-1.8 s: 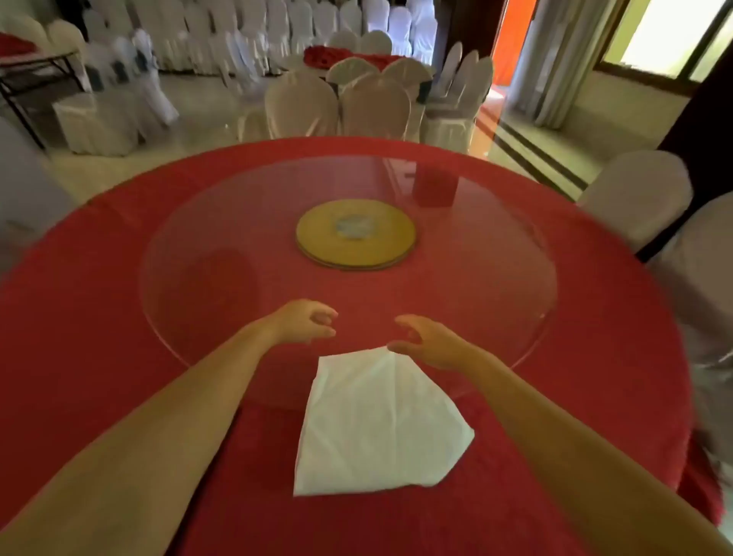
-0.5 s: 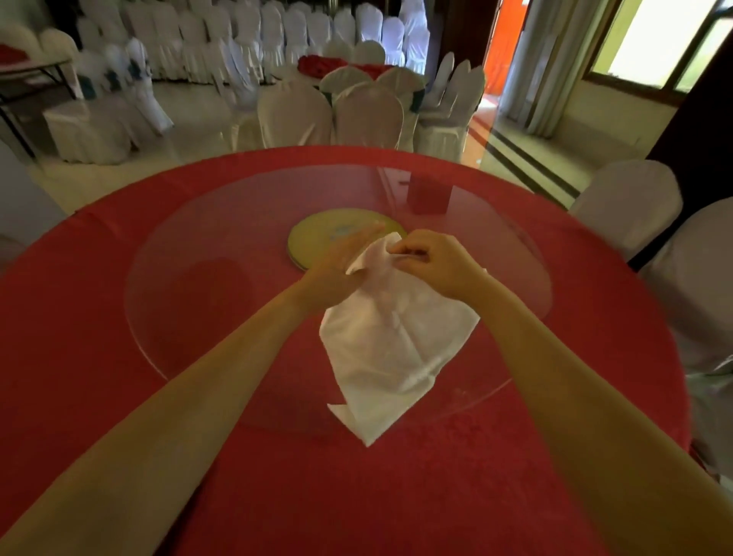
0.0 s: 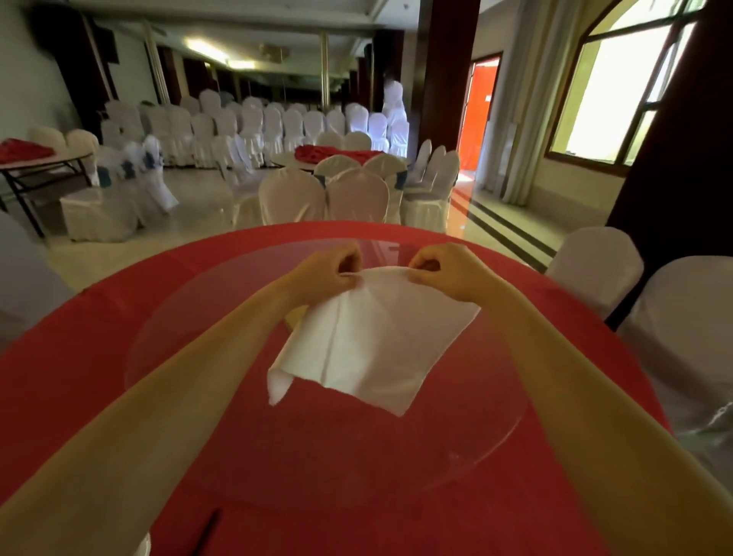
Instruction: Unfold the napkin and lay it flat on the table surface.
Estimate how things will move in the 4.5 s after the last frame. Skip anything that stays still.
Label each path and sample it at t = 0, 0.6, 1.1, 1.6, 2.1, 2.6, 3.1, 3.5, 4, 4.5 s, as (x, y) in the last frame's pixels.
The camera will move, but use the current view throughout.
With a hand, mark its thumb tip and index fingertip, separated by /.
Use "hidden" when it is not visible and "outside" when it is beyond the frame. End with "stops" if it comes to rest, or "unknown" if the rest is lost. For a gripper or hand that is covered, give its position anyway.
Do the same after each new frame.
white cloth napkin: (369, 335) (411, 377) (371, 371) (337, 368) (328, 318) (315, 315) (301, 305) (337, 303) (365, 403) (351, 425)
left hand: (359, 282)/(355, 272) (401, 264)/(397, 251) (379, 256)/(391, 268) (339, 230)/(342, 242) (332, 144)/(340, 158) (322, 92)/(328, 88) (206, 134)/(212, 143) (237, 129)/(243, 130) (260, 237)/(256, 231) (268, 331)/(254, 324)
right hand: (406, 274)/(409, 274) (393, 235)/(401, 243) (386, 253)/(387, 252) (406, 341)/(406, 341) (386, 374)/(390, 375) (371, 257)/(386, 277) (447, 293)/(440, 300) (449, 212)/(446, 238) (464, 268)/(466, 287) (424, 320)/(426, 325)

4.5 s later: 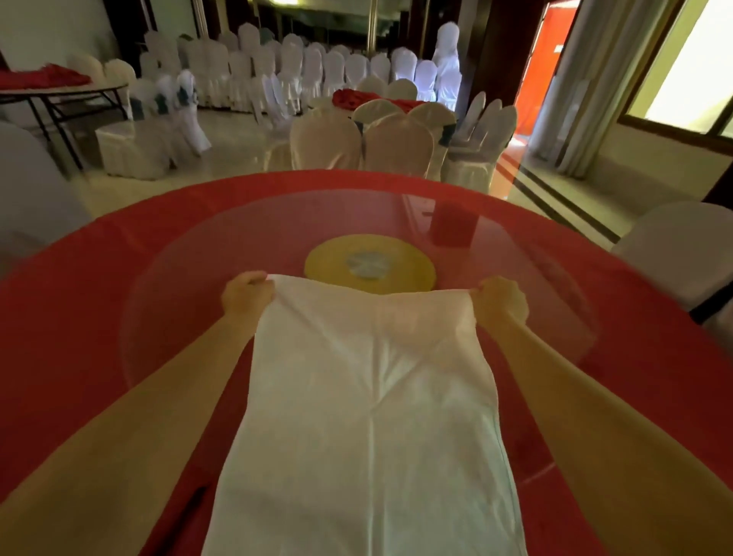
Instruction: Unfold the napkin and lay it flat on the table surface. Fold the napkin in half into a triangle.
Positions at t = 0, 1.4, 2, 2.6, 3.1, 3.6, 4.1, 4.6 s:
white cloth napkin: (372, 418) (369, 434) (369, 442) (326, 426) (320, 428) (311, 414) (330, 405) (332, 405)
left hand: (278, 283)/(263, 273) (351, 466)/(343, 427) (274, 555)/(245, 509) (374, 450)/(371, 432) (290, 362)/(295, 362) (254, 359)/(265, 346) (308, 351)/(302, 331) (312, 357)/(302, 334)
right hand: (479, 293)/(480, 299) (423, 449)/(440, 416) outside/(513, 543) (398, 421)/(385, 410) (312, 335)/(309, 338) (284, 315)/(284, 321) (340, 345)/(338, 328) (416, 342)/(424, 324)

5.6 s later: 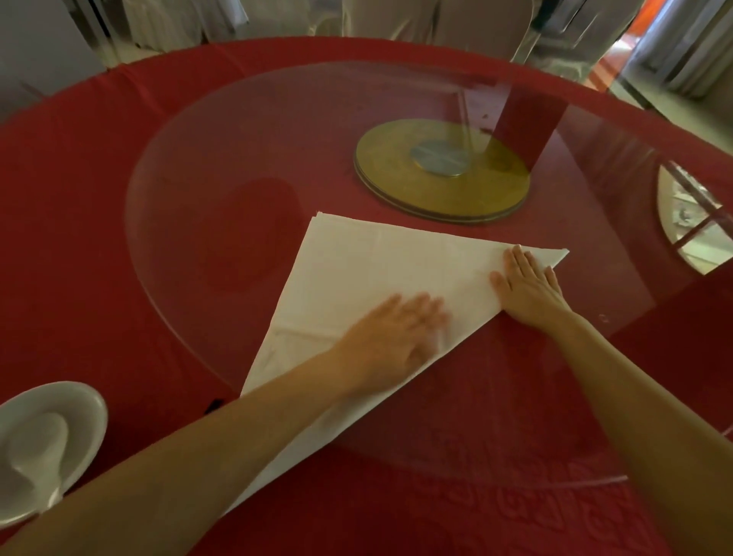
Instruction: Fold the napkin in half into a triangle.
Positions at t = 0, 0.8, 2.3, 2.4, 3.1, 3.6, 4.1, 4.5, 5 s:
white cloth napkin: (361, 304) (367, 313) (338, 346) (337, 346) (344, 354) (365, 371) (369, 374) (359, 369) (369, 354)
left hand: (432, 341)/(445, 306) (364, 394)/(372, 373) (326, 228)/(326, 219) (317, 230)/(325, 226) (332, 239)/(336, 236) (388, 280)/(384, 249) (390, 285)/(382, 250) (393, 289)/(385, 255) (306, 476)/(293, 415)
right hand: (493, 274)/(511, 250) (530, 270)/(553, 261) (428, 327)/(436, 303) (435, 331)/(433, 319) (456, 368)/(453, 375) (404, 307)/(416, 270) (425, 295)/(441, 262) (423, 302)/(438, 272) (379, 464)/(389, 405)

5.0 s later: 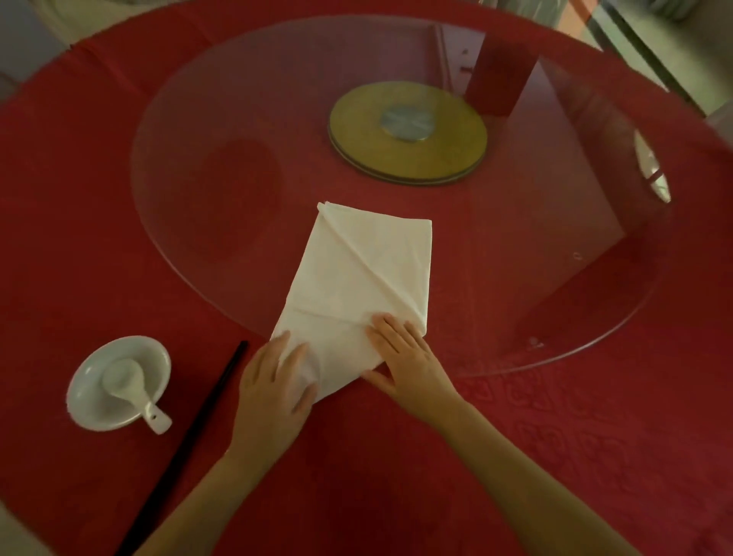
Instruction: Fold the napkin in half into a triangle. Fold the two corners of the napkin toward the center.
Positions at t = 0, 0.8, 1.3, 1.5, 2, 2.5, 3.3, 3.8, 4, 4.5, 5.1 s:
white cloth napkin: (353, 298) (358, 317) (364, 299) (373, 298) (383, 305) (388, 307) (386, 314) (381, 316) (383, 319) (382, 336) (375, 334)
left hand: (316, 381)/(302, 344) (248, 426)/(259, 416) (295, 243)/(294, 222) (325, 237)/(322, 233) (337, 242)/(343, 238) (339, 237)/(336, 239) (344, 237)/(341, 238) (340, 240)/(341, 234) (345, 236)/(338, 224) (354, 288)/(350, 264) (352, 285)/(349, 264)
right hand: (365, 370)/(371, 333) (390, 382)/(375, 360) (424, 369)/(423, 364) (428, 372)/(431, 369) (432, 379)/(445, 376) (440, 391)/(441, 394) (443, 393)/(446, 391) (429, 410)/(427, 402) (439, 400)/(438, 398) (408, 418)/(418, 440) (407, 273)/(407, 273)

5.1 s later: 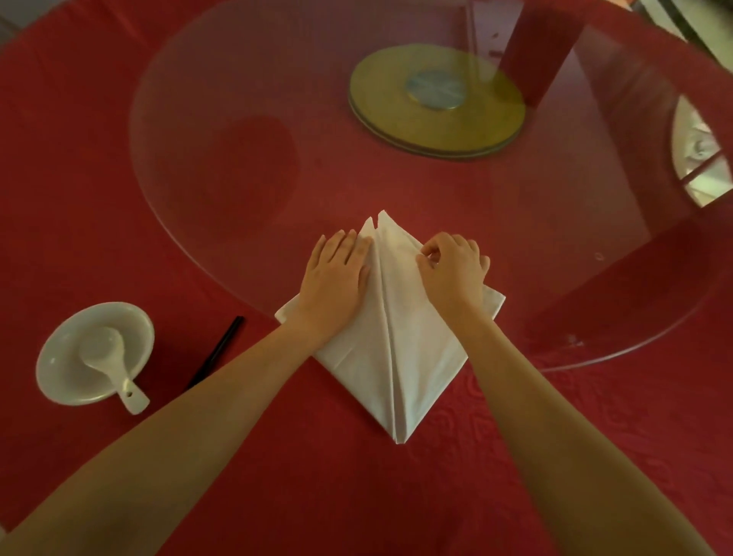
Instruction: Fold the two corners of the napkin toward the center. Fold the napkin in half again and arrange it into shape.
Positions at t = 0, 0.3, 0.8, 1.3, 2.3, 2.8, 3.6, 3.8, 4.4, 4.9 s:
white cloth napkin: (387, 319) (388, 321) (396, 321) (400, 314) (410, 328) (405, 323) (418, 295) (420, 276) (453, 221) (421, 278)
left hand: (365, 261)/(363, 239) (361, 252)/(370, 236) (382, 231)/(392, 221) (415, 259)/(420, 231) (404, 315)/(403, 278) (312, 289)/(311, 285) (304, 232)/(304, 223) (298, 187)/(302, 175) (330, 158)/(327, 159) (340, 231)/(331, 223)
right hand: (428, 253)/(428, 253) (434, 254)/(433, 254) (446, 255)/(444, 254) (387, 365)/(392, 327) (382, 429)/(369, 446) (519, 332)/(520, 334) (539, 300)/(546, 284) (562, 267)/(561, 254) (602, 220)/(596, 230) (528, 245)/(523, 248)

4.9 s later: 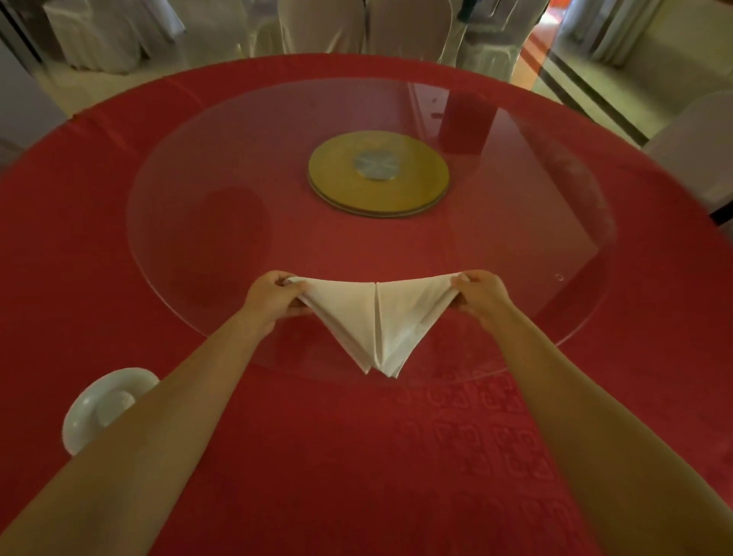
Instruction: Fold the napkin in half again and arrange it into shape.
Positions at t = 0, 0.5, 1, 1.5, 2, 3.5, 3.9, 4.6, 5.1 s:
left hand: (307, 287)/(300, 281) (348, 356)/(339, 333) (365, 350)/(367, 338) (369, 353)/(372, 349) (364, 360)/(364, 362) (383, 372)/(386, 361) (351, 313)/(357, 297) (368, 308)/(371, 307) (392, 322)/(394, 293)
right hand: (452, 280)/(450, 281) (409, 355)/(410, 351) (388, 360)/(392, 351) (376, 368)/(379, 369) (456, 324)/(460, 307) (451, 301)/(447, 292) (366, 369)/(371, 360) (405, 361)/(400, 366) (401, 385)/(401, 358)

